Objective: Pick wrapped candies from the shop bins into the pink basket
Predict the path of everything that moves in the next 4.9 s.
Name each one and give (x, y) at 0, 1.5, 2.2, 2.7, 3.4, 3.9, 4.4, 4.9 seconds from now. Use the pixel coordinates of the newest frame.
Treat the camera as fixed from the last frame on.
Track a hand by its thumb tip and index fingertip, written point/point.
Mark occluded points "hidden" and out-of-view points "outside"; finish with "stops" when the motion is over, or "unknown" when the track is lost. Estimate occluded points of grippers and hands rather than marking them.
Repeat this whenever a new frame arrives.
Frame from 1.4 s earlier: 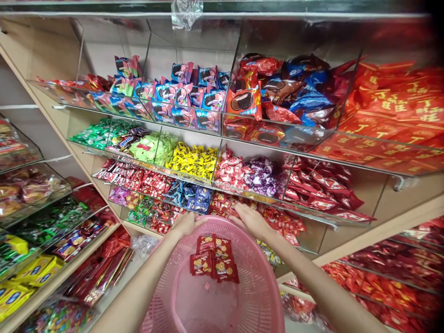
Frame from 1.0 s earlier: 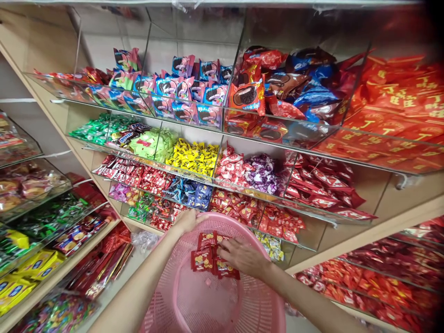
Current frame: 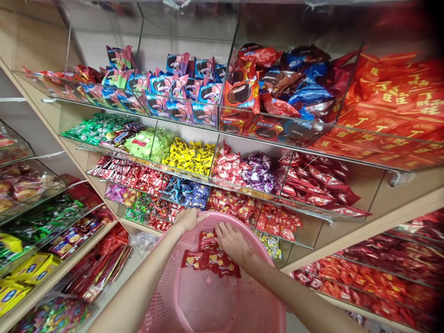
pink plastic basket: (212, 283) (210, 280) (211, 277) (205, 275) stops
red candy packet: (192, 260) (192, 257) (191, 254) (185, 256) (184, 256) stops
red candy packet: (208, 240) (204, 241) (205, 238) (199, 238) stops
left hand: (208, 214)/(199, 219) (211, 213)/(200, 219) (208, 213)/(199, 219) (200, 215)/(190, 222) (200, 215)/(190, 222) (198, 214)/(188, 221) (194, 214)/(185, 222) (198, 213)/(188, 220)
right hand: (217, 237)/(215, 227) (205, 247)/(202, 235) (203, 226)/(203, 221) (227, 215)/(219, 210) (239, 197)/(238, 197) (222, 192)/(222, 191) (207, 192)/(208, 194) (224, 192)/(225, 195)

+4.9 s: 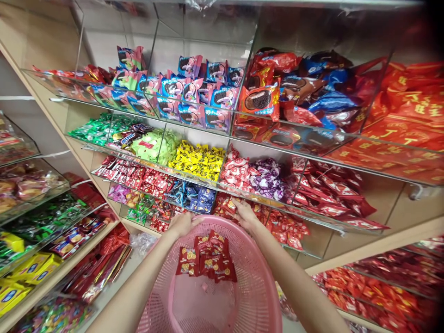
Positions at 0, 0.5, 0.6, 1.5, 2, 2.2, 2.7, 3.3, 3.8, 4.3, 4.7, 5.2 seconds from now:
red candy packet: (188, 261) (191, 262) (193, 262) (192, 263) (190, 268) (187, 269) (182, 268) (179, 269) (186, 265) stops
red candy packet: (232, 207) (201, 240) (201, 241) (197, 247) (194, 250) (191, 250) (185, 250) hidden hidden hidden hidden hidden
right hand: (232, 197)/(232, 200) (204, 249)/(200, 249) (201, 249)/(199, 249) (211, 261)/(208, 256) (221, 222)/(222, 222) (225, 207)/(231, 211) (233, 195)/(236, 194) (232, 198)/(236, 194) (232, 212)/(234, 201) (233, 212)/(241, 210) (233, 206)/(238, 206) (226, 211)/(232, 216)

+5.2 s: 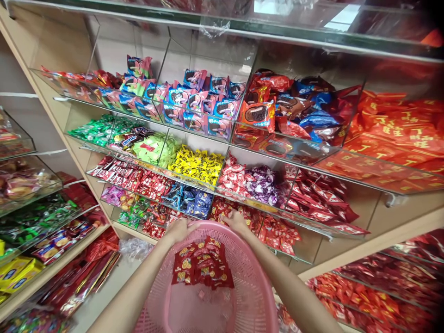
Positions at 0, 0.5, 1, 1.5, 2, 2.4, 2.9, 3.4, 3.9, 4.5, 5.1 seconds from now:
red candy packet: hidden hidden hidden (220, 216) (224, 225) (203, 242) (208, 241) (209, 244) hidden hidden hidden
left hand: (200, 224)/(189, 232) (202, 225)/(190, 232) (202, 225)/(190, 234) (202, 224)/(190, 232) (203, 222)/(194, 230) (203, 217)/(195, 227) (205, 216)/(199, 225) (206, 216)/(199, 225) (208, 213)/(201, 225) (200, 214)/(194, 226) (200, 215)/(193, 229)
right hand: (223, 216)/(228, 220) (216, 218)/(221, 218) (215, 220)/(225, 209) (215, 216)/(221, 209) (221, 231)/(222, 219) (209, 240)/(203, 238) (205, 245)/(208, 232) (214, 254)/(217, 240) (190, 259)/(189, 241) (221, 208)/(225, 211) (221, 214)/(227, 214)

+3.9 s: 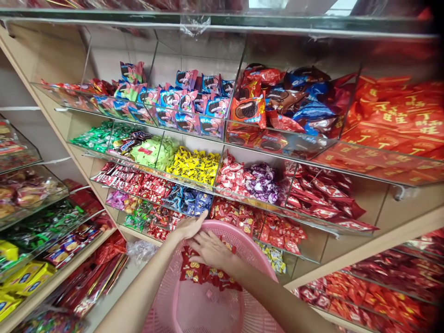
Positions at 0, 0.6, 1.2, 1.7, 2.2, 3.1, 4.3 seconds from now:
red candy packet: hidden hidden (222, 210) (222, 210) (202, 237) (203, 239) (208, 242)
left hand: (206, 213)/(201, 225) (199, 215)/(194, 228) (198, 216)/(193, 230) (200, 216)/(195, 229) (204, 216)/(197, 229) (202, 215)/(195, 226) (202, 215)/(194, 224)
right hand: (189, 260)/(188, 242) (221, 208)/(225, 211) (222, 214)/(227, 214) (223, 218)/(222, 208) (206, 241)/(199, 232) (215, 235)/(201, 231) (215, 264)/(206, 256)

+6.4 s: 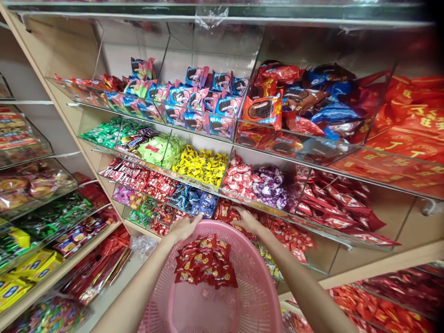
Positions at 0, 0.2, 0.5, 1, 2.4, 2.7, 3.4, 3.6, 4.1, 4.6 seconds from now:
pink plastic basket: (209, 290) (208, 290) (208, 290) (207, 291) (208, 295) (208, 296) (207, 297) (207, 297) (206, 297) (202, 297)
red candy packet: hidden hidden (234, 217) (235, 220) (219, 259) (218, 257) (218, 245) (219, 244) (220, 245) (216, 245)
right hand: (232, 222)/(232, 209) (232, 223)/(233, 211) (232, 226)/(230, 215) (233, 221)/(231, 214) (221, 282)/(219, 261) (224, 265)/(220, 261) (226, 247)/(218, 245) (225, 250)/(219, 247) (253, 228)/(248, 221) (248, 233)/(249, 215)

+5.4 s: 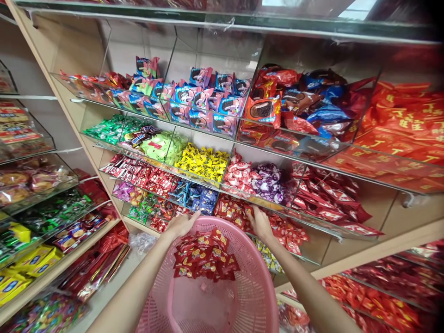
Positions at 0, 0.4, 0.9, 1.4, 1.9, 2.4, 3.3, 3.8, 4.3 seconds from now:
red candy packet: (248, 214) (240, 216) (206, 223) (214, 228) (210, 232) (208, 233) stops
right hand: (250, 213)/(249, 206) (238, 222)/(237, 214) (215, 218)/(221, 219) (218, 224)/(223, 225) (230, 220)/(230, 213) (209, 228)/(202, 225) (237, 214)/(245, 213) (235, 218)/(239, 216) (248, 214)/(252, 208)

